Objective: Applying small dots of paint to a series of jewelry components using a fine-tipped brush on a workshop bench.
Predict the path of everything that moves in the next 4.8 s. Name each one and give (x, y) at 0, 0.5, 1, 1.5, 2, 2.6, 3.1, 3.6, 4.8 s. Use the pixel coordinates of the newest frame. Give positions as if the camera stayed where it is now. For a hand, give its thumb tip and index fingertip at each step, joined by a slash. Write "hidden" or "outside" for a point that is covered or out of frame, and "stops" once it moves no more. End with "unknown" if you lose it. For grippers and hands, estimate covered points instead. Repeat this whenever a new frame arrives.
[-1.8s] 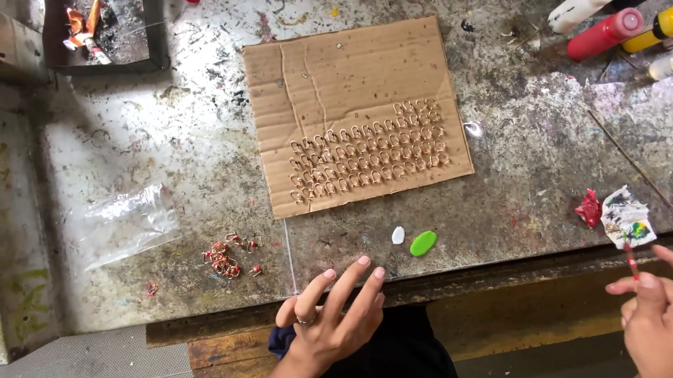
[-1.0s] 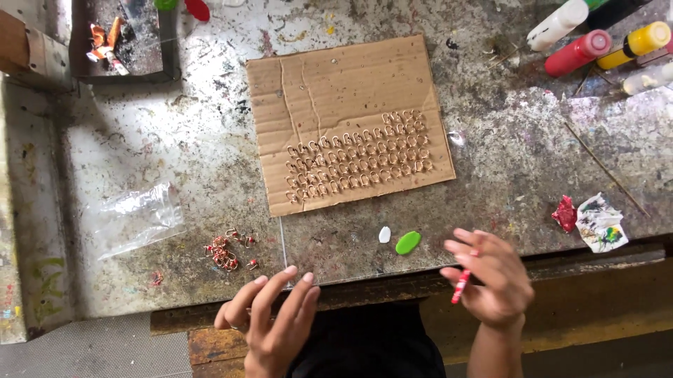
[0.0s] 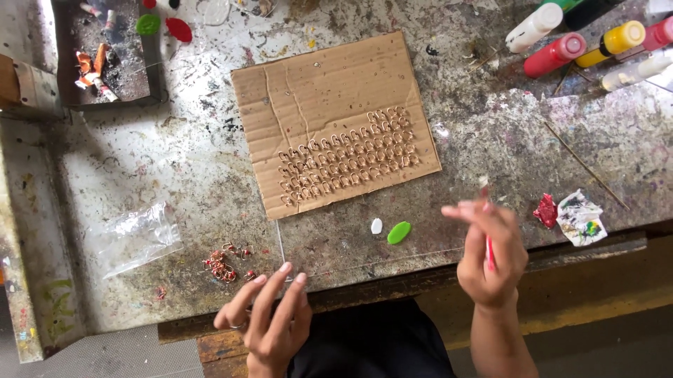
red fine-tipped paint tool: (489, 236) (476, 189) (469, 184) (474, 191) (487, 197) (523, 261) (470, 320) (450, 312) (441, 268)
cardboard sheet with rows of earring hooks: (335, 124) (335, 124) (336, 124) (335, 124) (344, 128) (342, 146) stops
left hand: (303, 288)/(305, 280) (289, 250)/(261, 230) (300, 242)/(268, 220) (304, 244)/(271, 222) (301, 249)/(268, 224) (316, 328)/(318, 316) (228, 293)/(222, 289) (262, 283)/(252, 286) (346, 300)/(343, 298)
right hand: (476, 220)/(469, 212) (451, 199)/(454, 171) (443, 195)/(446, 170) (442, 203)/(451, 177) (458, 205)/(464, 184) (490, 240)/(509, 238) (478, 344)/(461, 317) (430, 309)/(432, 301) (423, 254)/(430, 257)

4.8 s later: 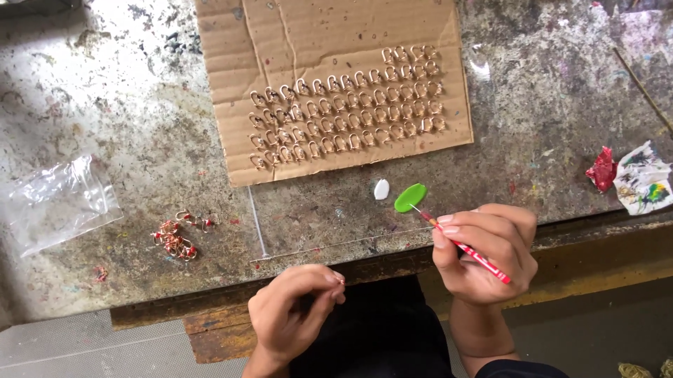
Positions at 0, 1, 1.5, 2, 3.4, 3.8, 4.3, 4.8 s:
red fine-tipped paint tool: (466, 248) (459, 249) (425, 297) (409, 287) stops
left hand: (336, 287)/(332, 284) (332, 274)/(333, 273) (336, 272)/(338, 275) (333, 268)/(335, 270) stops
right hand: (441, 229)/(450, 232) (432, 230)/(443, 232) (395, 304)/(390, 294) (367, 281)/(379, 282) stops

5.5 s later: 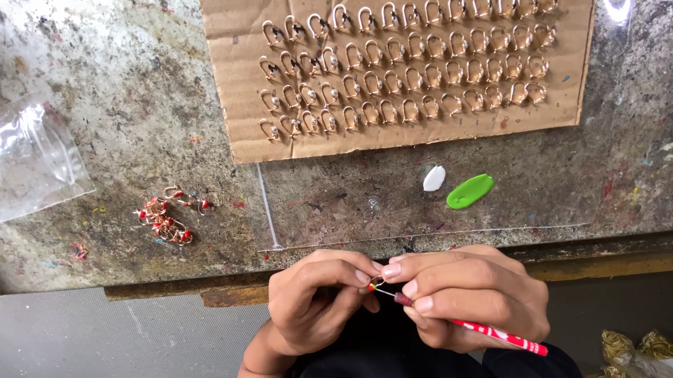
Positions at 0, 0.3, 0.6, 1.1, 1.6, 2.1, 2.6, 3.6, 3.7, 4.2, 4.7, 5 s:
red fine-tipped paint tool: (468, 324) (467, 323) (467, 323) (467, 324) (467, 324) (468, 323) (484, 326) (667, 321) (604, 342) (454, 337) (439, 327) (435, 326)
small earring hook with red bead: (374, 283) (374, 283) (374, 284) (374, 284) (373, 285) (374, 285) (376, 276) (380, 287) (379, 288) (354, 289) (349, 284) (350, 284)
left hand: (363, 283)/(361, 280) (360, 283)/(360, 282) (362, 284)/(361, 281) (360, 284)/(359, 281) (361, 283)/(361, 281) (363, 283)/(361, 280) (372, 283)/(364, 279) (371, 288)/(359, 277) (369, 283)/(369, 287) (342, 281)/(342, 281) (336, 276)/(340, 277) (337, 274)/(340, 275)
right hand: (415, 314)/(421, 307) (412, 312)/(421, 305) (413, 311)/(421, 306) (413, 315)/(421, 308) (416, 315)/(420, 307) (416, 310)/(422, 306) (431, 306)/(442, 303) (671, 279)/outside (550, 304)/(553, 305) (392, 312)/(399, 314) (382, 302)/(392, 306) (379, 301)/(388, 303)

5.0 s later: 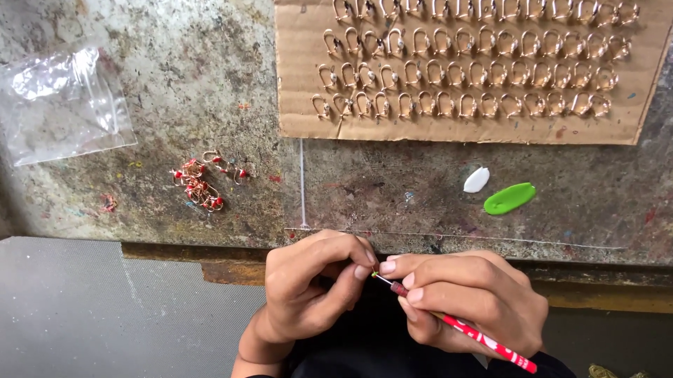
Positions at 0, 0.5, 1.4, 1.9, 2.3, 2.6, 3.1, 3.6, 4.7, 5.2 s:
red fine-tipped paint tool: (461, 327) (459, 326) (460, 324) (460, 323) (460, 323) (459, 323) (461, 324) (462, 323) (477, 340) (485, 352)
small earring hook with red bead: (374, 273) (375, 272) (375, 269) (375, 269) (375, 269) (376, 269) (375, 269) (376, 271) (372, 279) (378, 288)
left hand: (363, 261)/(365, 263) (363, 260)/(366, 261) (362, 258)/(366, 259) (363, 257)/(366, 261) (364, 256)/(365, 263) (365, 258)/(367, 260) (363, 256)/(366, 260) (364, 257)/(366, 261) (368, 282)/(364, 283) (373, 281)/(370, 277)
right hand: (404, 294)/(413, 297) (399, 295)/(413, 297) (403, 295)/(411, 296) (403, 294)/(412, 293) (403, 296)/(409, 296) (402, 296)/(409, 292) (404, 295)/(412, 295) (405, 293)/(415, 296) (427, 318)/(431, 318) (429, 330)/(439, 322)

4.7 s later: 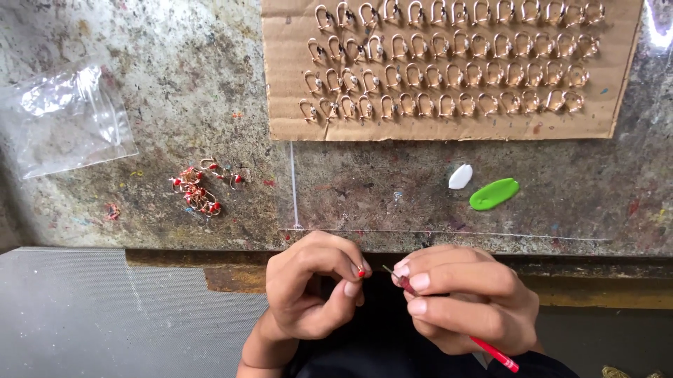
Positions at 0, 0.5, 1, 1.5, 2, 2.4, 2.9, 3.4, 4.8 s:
red fine-tipped paint tool: (461, 327) (467, 337) (466, 328) (457, 323) (455, 325) (458, 325) (457, 324) (458, 326) (423, 318)
small earring hook with red bead: (361, 273) (367, 282) (369, 280) (367, 277) (368, 279) (370, 282) (370, 283) (370, 283) (372, 303)
left hand: (356, 276)/(353, 278) (362, 276)/(360, 272) (363, 274)/(359, 272) (363, 270)/(358, 270) (363, 272)/(358, 270) (360, 271)/(363, 272) (360, 275)/(362, 274) (360, 276)/(363, 274) (365, 300)/(360, 299)
right hand: (413, 308)/(417, 308) (414, 319)/(423, 311) (410, 316)/(421, 308) (398, 301)/(412, 301) (400, 307)/(410, 303) (400, 305)/(414, 303) (400, 306)/(413, 302) (408, 311)/(415, 304) (395, 288)/(379, 290)

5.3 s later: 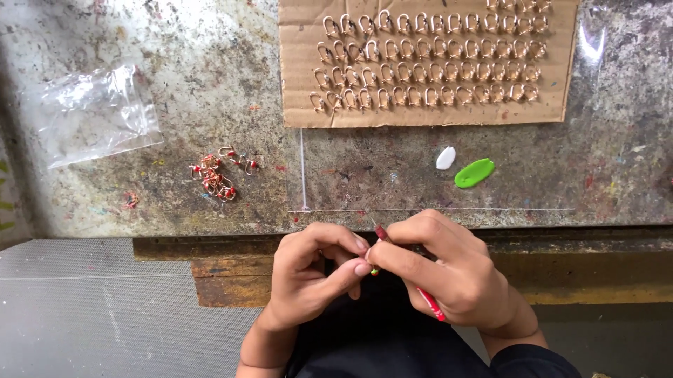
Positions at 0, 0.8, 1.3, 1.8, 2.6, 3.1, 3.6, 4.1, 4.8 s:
red fine-tipped paint tool: (414, 278) outside outside (605, 287) (506, 187) (529, 236) (444, 255) stops
small earring hook with red bead: (374, 270) (359, 251) (358, 253) (367, 248) (368, 235) (365, 230) (362, 239) stops
left hand: (368, 262)/(358, 251) (353, 247)/(350, 251) (356, 244)/(356, 253) (358, 245)/(353, 243) (357, 229)/(355, 229) (352, 225)/(353, 223) (349, 231)/(351, 231) stops
right hand: (395, 255)/(373, 254) outside outside (588, 311)/(593, 255) (473, 164)/(480, 165) (475, 229)/(478, 217) (396, 246)/(404, 248) (393, 249)/(402, 248) (397, 261)/(405, 250)

